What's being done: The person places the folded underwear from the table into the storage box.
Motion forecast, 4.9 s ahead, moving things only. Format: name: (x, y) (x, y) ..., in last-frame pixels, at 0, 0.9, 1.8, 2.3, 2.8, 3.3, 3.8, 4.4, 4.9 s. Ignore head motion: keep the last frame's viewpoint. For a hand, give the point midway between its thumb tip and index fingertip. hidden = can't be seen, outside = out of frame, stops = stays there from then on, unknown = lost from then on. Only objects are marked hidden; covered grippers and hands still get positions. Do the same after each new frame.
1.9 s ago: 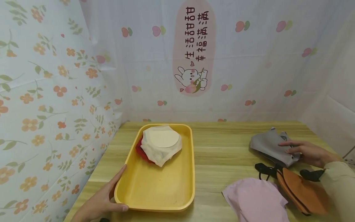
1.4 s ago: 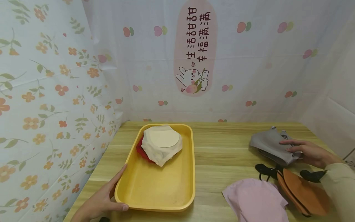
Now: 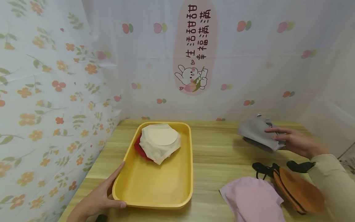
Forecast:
folded gray bra: (261, 134) (248, 133) (235, 133) (224, 136) (214, 141) (206, 145) (197, 149) (188, 157) (179, 161)
right hand: (272, 135) (259, 132) (247, 131) (236, 134) (225, 137) (217, 141) (209, 146) (199, 154) (190, 158)

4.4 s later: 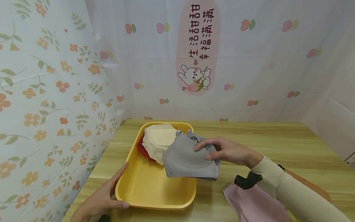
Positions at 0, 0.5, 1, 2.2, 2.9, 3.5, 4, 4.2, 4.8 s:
folded gray bra: (190, 158) (181, 162) (172, 169) (160, 182) (158, 183) stops
right hand: (202, 155) (192, 159) (184, 163) (172, 176) (169, 181) (169, 182) (171, 176) (173, 167) (193, 152)

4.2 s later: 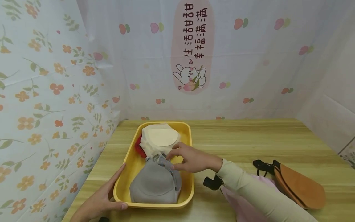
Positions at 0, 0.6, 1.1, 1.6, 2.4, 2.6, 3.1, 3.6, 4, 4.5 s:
folded pink bra: (252, 199) (252, 199) (252, 199) (252, 199) (252, 199) (255, 200) (252, 201) (234, 180) (230, 178) (232, 173)
right hand: (171, 166) (190, 151) (212, 158) (232, 169) (249, 189) (253, 195) (248, 191) (237, 167) (235, 167) (237, 161)

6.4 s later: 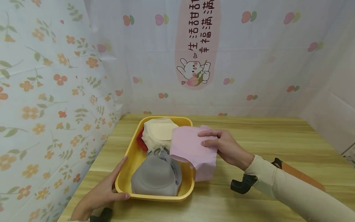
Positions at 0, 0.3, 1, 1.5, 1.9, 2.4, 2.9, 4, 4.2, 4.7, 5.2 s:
folded pink bra: (194, 150) (181, 151) (162, 164) (160, 170) stops
right hand: (200, 140) (188, 141) (170, 153) (167, 163) (165, 166) (166, 170) (167, 165) (186, 143) (196, 139) (220, 131) (241, 133)

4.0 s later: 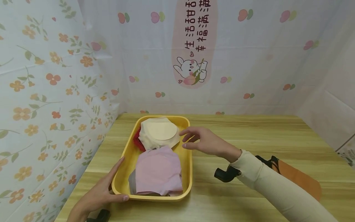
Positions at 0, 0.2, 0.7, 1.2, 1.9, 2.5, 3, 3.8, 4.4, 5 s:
orange bra with black straps: (298, 181) (298, 181) (298, 181) (298, 181) (298, 181) (298, 181) (298, 181) (289, 180) (283, 174) (264, 155)
right hand: (183, 142) (193, 139) (217, 131) (238, 132) (266, 146) (280, 161) (294, 176) (291, 180) (288, 172) (274, 154)

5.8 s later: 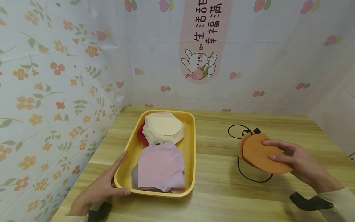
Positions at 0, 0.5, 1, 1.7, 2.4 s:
orange bra with black straps: (265, 154) (255, 152) (240, 149) (222, 144) (191, 147)
right hand: (270, 149) (261, 147) (247, 144) (230, 140) (201, 142)

